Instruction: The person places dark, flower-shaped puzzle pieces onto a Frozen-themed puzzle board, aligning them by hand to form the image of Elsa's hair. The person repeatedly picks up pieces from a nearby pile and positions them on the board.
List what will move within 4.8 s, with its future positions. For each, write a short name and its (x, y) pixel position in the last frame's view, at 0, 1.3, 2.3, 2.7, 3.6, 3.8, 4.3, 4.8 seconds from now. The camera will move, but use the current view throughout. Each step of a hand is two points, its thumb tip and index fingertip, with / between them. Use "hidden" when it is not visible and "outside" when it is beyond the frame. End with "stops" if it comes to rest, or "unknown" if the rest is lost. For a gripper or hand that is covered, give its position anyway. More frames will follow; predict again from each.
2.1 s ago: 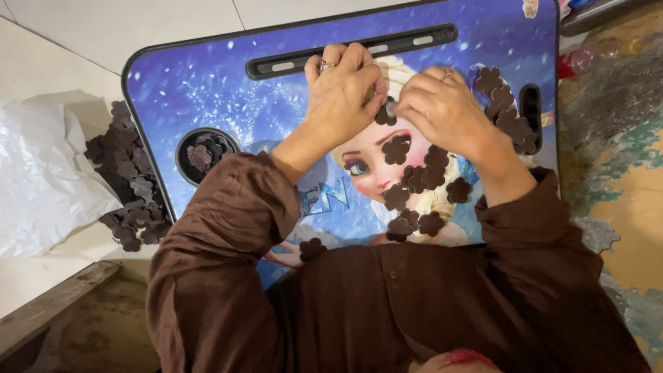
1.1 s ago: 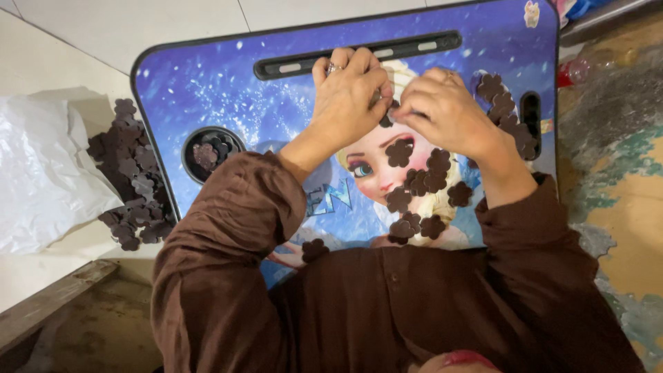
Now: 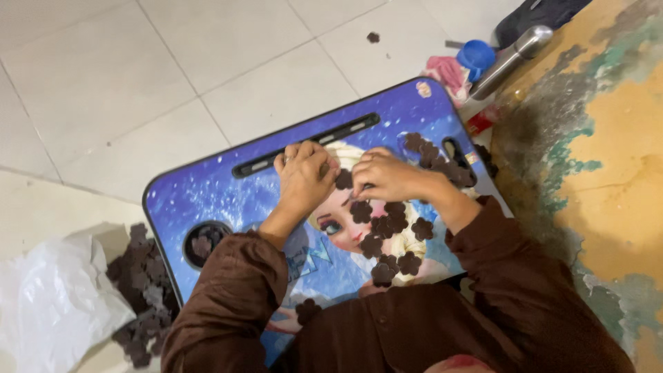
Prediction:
small blue tool with gray tip: hidden (343, 182) (363, 162) (362, 149) (359, 177) (342, 166) (356, 180) (357, 178)
left hand: (337, 169)/(331, 164) (336, 171)/(335, 162) (333, 178)/(339, 176) (336, 178)/(328, 169) (331, 171)/(322, 173) (331, 173)/(322, 176) (332, 173)/(322, 178) (332, 171)/(331, 163)
right hand: (359, 200)/(363, 195) (346, 187)/(354, 184) (365, 165)/(365, 162) (366, 153)/(366, 147) (359, 179)/(366, 177) (348, 171)/(354, 168) (357, 181)/(363, 179) (362, 180)/(365, 177)

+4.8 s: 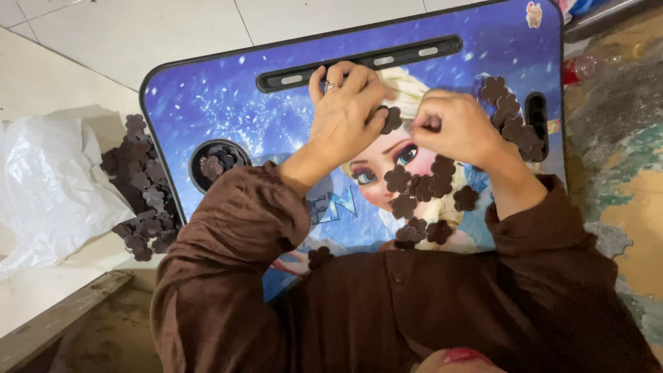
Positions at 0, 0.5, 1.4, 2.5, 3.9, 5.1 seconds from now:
small blue tool with gray tip: (409, 125) (405, 105) (410, 119) (402, 117) (439, 88) (415, 96)
left hand: (384, 113)/(386, 102) (386, 131)/(380, 112) (393, 131)/(381, 111) (390, 132)/(382, 115) (396, 129)/(396, 110) (407, 175)/(389, 120)
right hand: (414, 129)/(419, 126) (406, 111)/(412, 106) (407, 126)/(414, 120) (404, 121)/(410, 118) (420, 94)/(429, 90) (404, 102)/(415, 99)

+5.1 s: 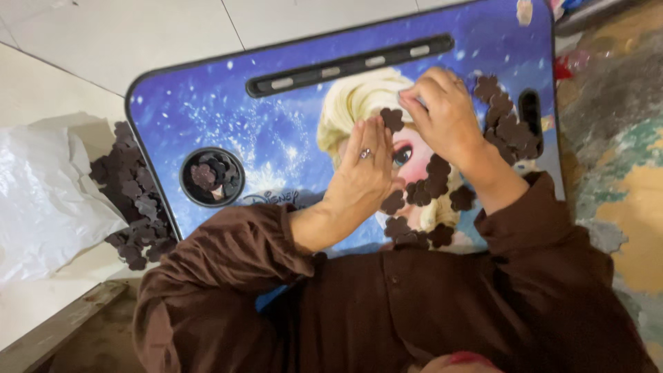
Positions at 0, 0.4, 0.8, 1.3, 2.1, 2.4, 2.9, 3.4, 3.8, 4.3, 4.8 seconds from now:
small blue tool with gray tip: (408, 100) (406, 109) (401, 111) (384, 115) (382, 118) hidden hidden hidden hidden hidden hidden
left hand: (402, 181)/(382, 126) (401, 181)/(384, 125) (402, 181)/(384, 124) (400, 183)/(383, 133) (400, 184)/(382, 134) (400, 185)/(382, 135) (399, 187)/(382, 141) (400, 188)/(387, 140) (400, 188)/(385, 142) (397, 188)/(379, 153) (397, 188)/(375, 157)
right hand: (397, 107)/(408, 104) (390, 115)/(401, 112) (393, 112)/(402, 108) (394, 117)/(396, 106) (387, 122)/(387, 112) (390, 122)/(390, 116) (390, 117)/(392, 112) (389, 119)/(393, 116) stops

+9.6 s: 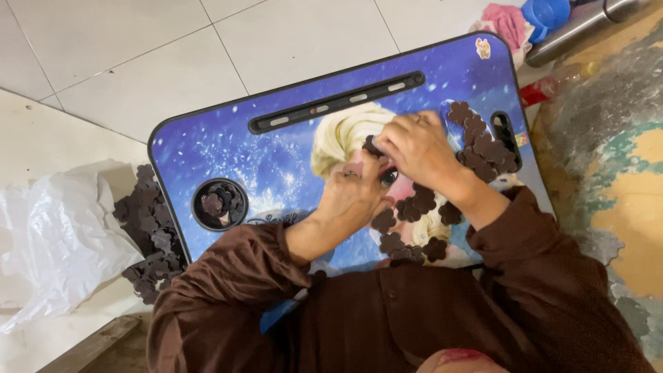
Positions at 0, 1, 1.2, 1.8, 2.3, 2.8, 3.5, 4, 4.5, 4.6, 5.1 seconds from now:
small blue tool with gray tip: (376, 142) hidden hidden (375, 140) (388, 141) (409, 120) (418, 100) (419, 101) (419, 101) (419, 101) (414, 105)
left hand: (390, 206)/(364, 187) (388, 206)/(368, 184) (390, 203)/(366, 182) (395, 205)/(373, 169) (393, 209)/(371, 172) (393, 212)/(369, 172) (389, 157)/(371, 155) (377, 151)/(374, 138) (376, 150)/(372, 137) (379, 145)/(374, 137) (387, 182)/(374, 158)
right hand: (379, 144)/(385, 145) (379, 146)/(385, 147) (378, 141)/(386, 144) (383, 145)/(384, 142) (387, 145)/(388, 142) (387, 129)/(395, 128) (408, 102)/(416, 103) (410, 104)/(415, 104) (410, 104)/(415, 104) (410, 104)/(415, 104) (405, 109)/(412, 109)

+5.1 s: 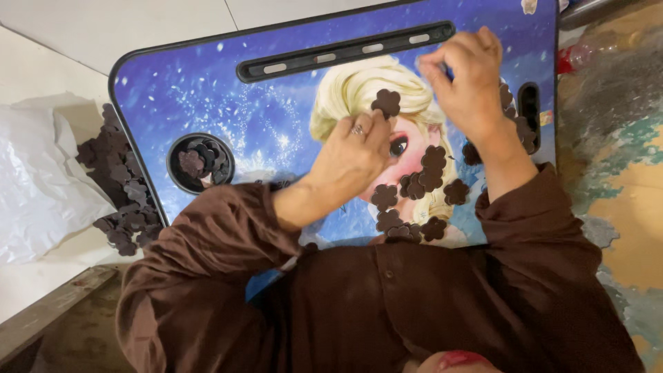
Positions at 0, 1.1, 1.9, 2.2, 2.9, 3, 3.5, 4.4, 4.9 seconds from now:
small blue tool with gray tip: (433, 65) (408, 119) (385, 97) (385, 98) (413, 83) (423, 78) (465, 50) (479, 45) (388, 104)
left hand: (391, 155)/(379, 125) (383, 155)/(375, 129) (386, 153)/(380, 132) (387, 157)/(383, 127) (393, 133)/(392, 112) (391, 128)/(394, 110) (381, 123)/(386, 114) (367, 128)/(375, 116) (368, 136)/(375, 119)
right hand: (421, 68)/(430, 70) (402, 122)/(407, 123) (383, 105)/(394, 104) (386, 103)/(396, 103) (405, 84)/(411, 85) (410, 79)/(418, 79) (459, 45)/(464, 51) (468, 42)/(474, 44) (396, 101)/(401, 99)

